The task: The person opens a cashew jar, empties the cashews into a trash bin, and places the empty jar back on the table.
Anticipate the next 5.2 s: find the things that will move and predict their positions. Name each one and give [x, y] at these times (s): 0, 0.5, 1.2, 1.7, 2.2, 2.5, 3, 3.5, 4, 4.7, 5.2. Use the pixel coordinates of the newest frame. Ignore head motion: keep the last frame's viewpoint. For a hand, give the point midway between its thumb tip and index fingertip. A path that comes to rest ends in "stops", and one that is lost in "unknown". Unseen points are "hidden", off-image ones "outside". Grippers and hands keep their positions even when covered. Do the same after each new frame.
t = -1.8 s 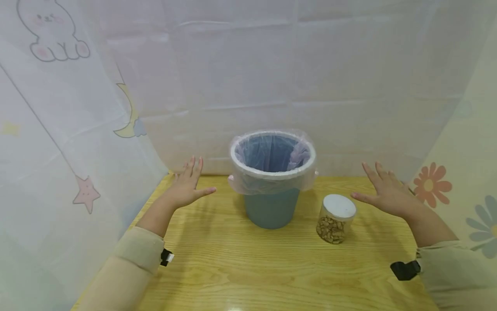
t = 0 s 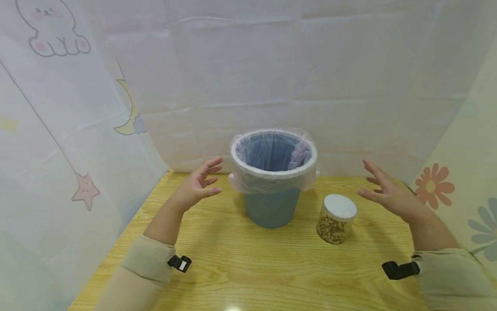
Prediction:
left hand: [227, 174] [240, 185] [260, 197] [275, 201] [295, 208] [304, 210] [319, 208] [329, 203] [332, 204] [336, 208] [337, 216]

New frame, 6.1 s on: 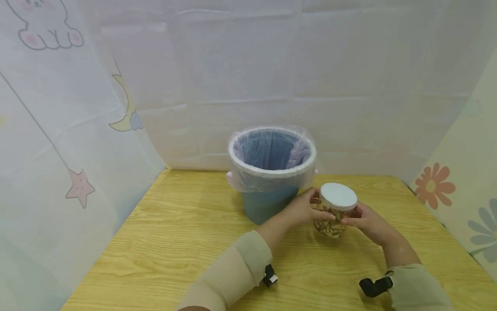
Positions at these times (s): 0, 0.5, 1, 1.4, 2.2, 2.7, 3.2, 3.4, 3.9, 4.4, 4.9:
clear plastic cashew jar: [333, 217] [332, 214] [335, 214] [334, 215] [332, 220] [326, 224] [325, 228] [325, 229] [326, 228] [330, 229] [330, 229]
white round jar lid: [339, 195] [338, 192] [340, 191] [337, 191] [332, 195] [321, 200] [321, 203] [321, 203] [322, 203] stops
left hand: [337, 206] [336, 203] [337, 202] [335, 203] [324, 202] [319, 200] [324, 204] [326, 205] [327, 203] [333, 204] [334, 203]
right hand: [346, 207] [345, 203] [345, 204] [343, 207] [340, 212] [331, 216] [330, 219] [331, 219] [332, 217] [335, 219] [336, 219]

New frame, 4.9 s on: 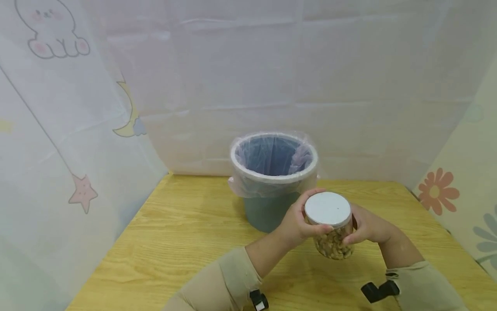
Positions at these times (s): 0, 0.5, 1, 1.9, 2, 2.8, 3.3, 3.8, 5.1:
clear plastic cashew jar: [332, 234] [333, 234] [335, 235] [336, 226] [336, 228] [342, 234] [341, 237] [340, 232] [338, 229]
white round jar lid: [328, 209] [329, 210] [331, 210] [333, 206] [334, 206] [340, 213] [338, 215] [336, 210] [336, 208]
right hand: [338, 224] [339, 225] [341, 225] [342, 215] [343, 216] [351, 224] [348, 225] [347, 222] [346, 219]

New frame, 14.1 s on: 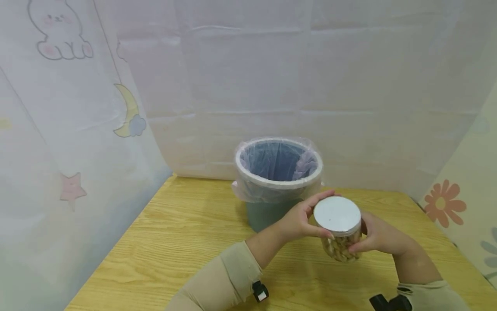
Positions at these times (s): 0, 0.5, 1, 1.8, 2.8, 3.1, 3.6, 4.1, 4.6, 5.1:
clear plastic cashew jar: [341, 238] [341, 234] [344, 236] [342, 244] [340, 233] [340, 233] [344, 232] [354, 228] [355, 226] [358, 222]
white round jar lid: [337, 215] [336, 212] [342, 213] [338, 220] [335, 211] [334, 207] [331, 207] [325, 213] [313, 222] [302, 234]
left hand: [339, 213] [338, 212] [333, 210] [335, 217] [336, 211] [335, 209] [331, 207] [325, 214] [315, 222] [304, 234]
right hand: [348, 230] [348, 224] [353, 228] [349, 233] [346, 226] [346, 225] [350, 221] [357, 220] [361, 221] [364, 218]

